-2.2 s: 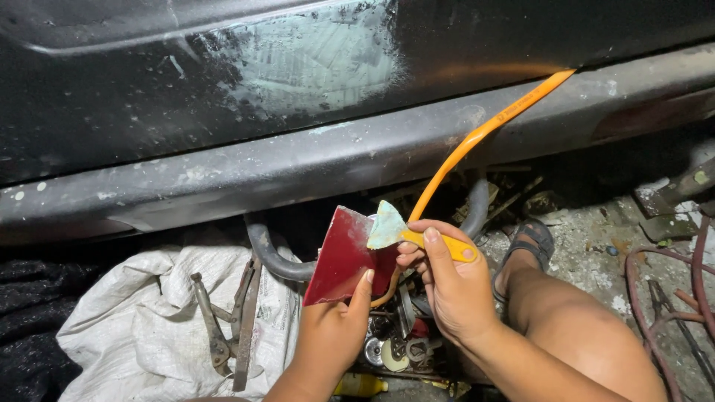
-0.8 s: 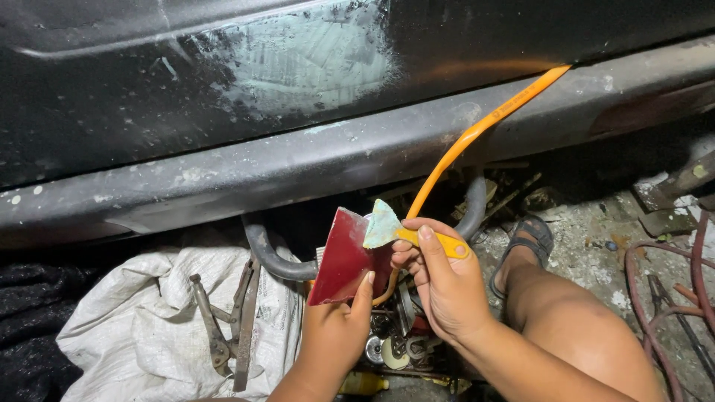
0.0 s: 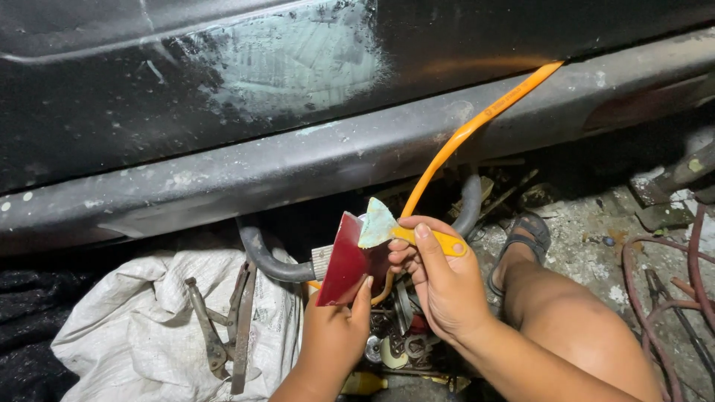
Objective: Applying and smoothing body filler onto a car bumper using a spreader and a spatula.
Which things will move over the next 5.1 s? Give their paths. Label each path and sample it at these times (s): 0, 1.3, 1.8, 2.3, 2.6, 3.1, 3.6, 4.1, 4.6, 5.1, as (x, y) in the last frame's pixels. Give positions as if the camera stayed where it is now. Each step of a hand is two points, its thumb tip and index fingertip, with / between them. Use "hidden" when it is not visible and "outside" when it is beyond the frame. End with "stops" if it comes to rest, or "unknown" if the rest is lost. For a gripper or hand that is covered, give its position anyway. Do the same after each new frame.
red rectangular spreader: (350, 262) (342, 253) (317, 257) (291, 257) (288, 254) (288, 255) (295, 256) (293, 255) (265, 235) (309, 246)
yellow-handled spatula: (410, 236) (480, 193) (412, 218) (378, 240) (372, 242) (374, 244) (377, 245) (380, 247) (403, 220) (392, 233)
left hand: (369, 284)/(370, 295) (327, 261)/(338, 239) (304, 243)/(316, 245) (277, 244)/(286, 245) (275, 243)/(284, 241) (280, 246)/(287, 244) (290, 250)/(298, 244) (291, 254)/(300, 244) (274, 239)/(284, 241) (330, 261)/(333, 260)
right hand: (421, 228)/(403, 223) (498, 200)/(478, 172) (423, 226)/(406, 211) (386, 250)/(371, 234) (381, 254)/(367, 238) (386, 255)/(370, 237) (387, 256)/(368, 240) (387, 255)/(370, 241) (415, 227)/(394, 217) (402, 237)/(385, 229)

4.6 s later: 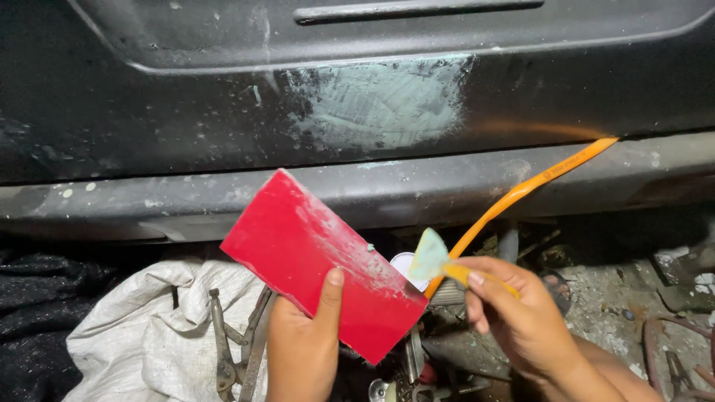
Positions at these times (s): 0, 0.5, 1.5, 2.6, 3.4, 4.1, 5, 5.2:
red rectangular spreader: (324, 266) (362, 283) (362, 313) (393, 306) (376, 281) (317, 257) (393, 304) (346, 283)
yellow-handled spatula: (458, 271) (443, 282) (547, 221) (524, 230) (481, 301) (442, 311) (453, 276) (443, 267)
left hand: (336, 273)/(339, 274) (384, 303)/(382, 301) (354, 298)/(358, 290) (347, 316)/(391, 286) (377, 295)/(292, 262) (339, 286)/(334, 275) (398, 299)/(395, 278) (353, 284)/(347, 269)
right hand: (471, 280)/(448, 266) (455, 288)/(435, 277) (556, 236)/(542, 215) (534, 252)/(518, 236) (461, 323)/(467, 329) (446, 307)/(445, 341) (469, 286)/(449, 247) (454, 281)/(435, 261)

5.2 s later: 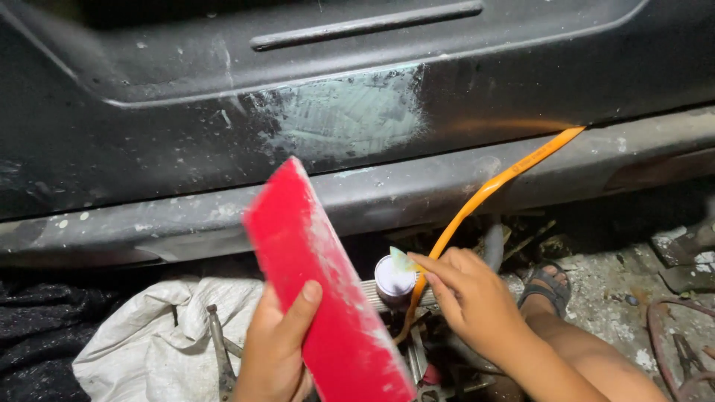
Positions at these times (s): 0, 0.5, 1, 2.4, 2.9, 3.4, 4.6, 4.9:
red rectangular spreader: (324, 290) (335, 292) (357, 294) (341, 313) (341, 292) (359, 300) (370, 289) (367, 291)
yellow-handled spatula: (420, 267) (421, 318) (421, 301) (433, 268) (427, 304) (444, 272) (432, 296) (455, 266)
left hand: (329, 291)/(326, 277) (342, 305)/(337, 295) (362, 304)/(357, 285) (348, 322)/(346, 298) (344, 289)/(341, 284) (361, 295)/(361, 286) (372, 295)/(363, 274) (365, 292)/(360, 273)
right hand: (430, 280)/(412, 261) (425, 318)/(420, 344) (430, 301)/(427, 324) (439, 271)/(440, 297) (433, 305)/(428, 327) (442, 280)/(441, 295) (444, 288)/(435, 305) (464, 274)/(445, 285)

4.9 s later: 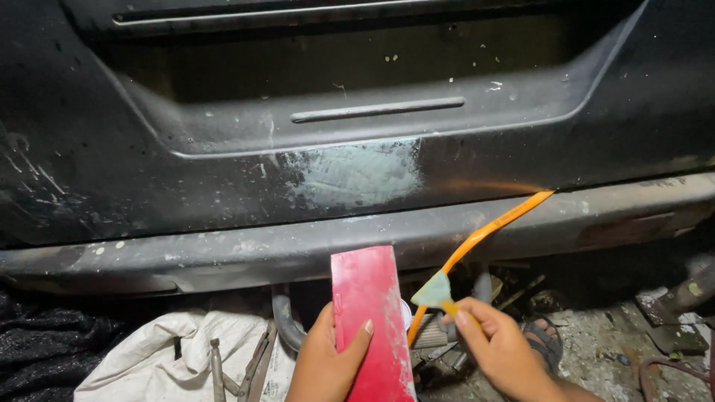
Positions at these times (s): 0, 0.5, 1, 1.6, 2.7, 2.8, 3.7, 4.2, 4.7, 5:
red rectangular spreader: (371, 324) (392, 330) (381, 331) (362, 332) (380, 332) (370, 326) (313, 241) (314, 240) (312, 243) (313, 247)
yellow-handled spatula: (449, 307) (440, 331) (416, 342) (407, 334) (441, 317) (444, 307) (458, 170) (463, 165) (459, 163) (453, 165)
left hand: (370, 324)/(366, 308) (397, 333)/(388, 317) (387, 331)/(382, 313) (365, 328)/(360, 313) (367, 320)/(373, 312) (358, 314)/(360, 304) (321, 255)/(314, 255) (325, 254)/(314, 250) (323, 258)/(313, 253) (323, 260)/(313, 253)
right hand: (456, 314)/(440, 324) (436, 343)/(438, 356) (415, 349)/(423, 368) (418, 330)/(406, 320) (464, 296)/(441, 302) (468, 290)/(444, 290) (473, 171)/(462, 160) (478, 167)/(469, 159) (476, 165)/(467, 158) (468, 166)/(459, 157)

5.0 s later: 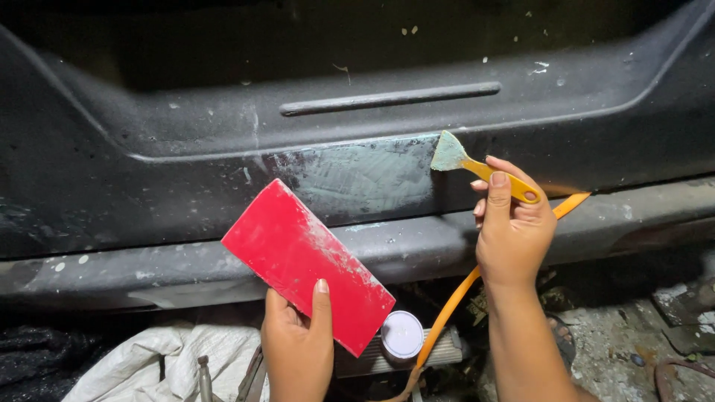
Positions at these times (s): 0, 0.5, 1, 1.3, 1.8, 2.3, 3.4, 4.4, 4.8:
red rectangular spreader: (308, 267) (312, 270) (311, 273) (312, 275) (312, 276) (307, 278) (292, 287) (281, 293) (274, 295)
yellow-handled spatula: (480, 170) (473, 167) (468, 167) (463, 169) (455, 166) (445, 164) (421, 167) (401, 171) (391, 174)
left hand: (321, 285)/(309, 274) (323, 289)/(313, 276) (323, 291)/(312, 283) (323, 293)/(314, 283) (324, 295)/(314, 284) (319, 298)/(310, 286) (305, 306)/(296, 296) (293, 313)/(282, 302) (287, 315)/(276, 301)
right hand: (500, 172)/(488, 160) (493, 172)/(482, 158) (485, 169)/(475, 156) (477, 172)/(466, 159) (472, 167)/(460, 154) (462, 167)/(450, 154) (437, 171)/(428, 157) (415, 177)/(408, 161) (404, 179)/(396, 163)

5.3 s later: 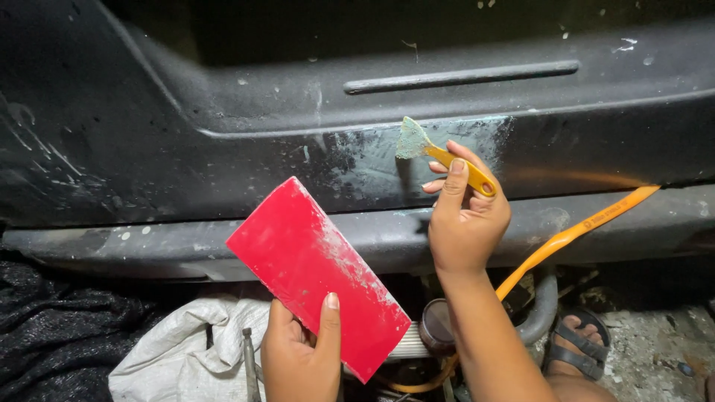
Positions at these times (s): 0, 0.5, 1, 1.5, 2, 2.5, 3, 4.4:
red rectangular spreader: (318, 279) (314, 278) (318, 274) (331, 272) (364, 326) (384, 380) (358, 351) (337, 336)
yellow-handled spatula: (445, 157) (430, 156) (411, 152) (454, 195) (430, 296) outside (405, 332) (360, 343)
left hand: (331, 298)/(318, 282) (326, 297)/(314, 281) (328, 291)/(320, 282) (339, 288)/(332, 275) (338, 318)/(344, 289) (374, 369)/(378, 336) (355, 347)/(346, 318) (343, 338)/(330, 314)
right hand: (459, 163)/(451, 147) (444, 161)/(435, 145) (425, 157)/(416, 141) (471, 163)/(446, 185) (447, 320)/(418, 296) outside (495, 352)/(480, 291) (424, 340)/(434, 292)

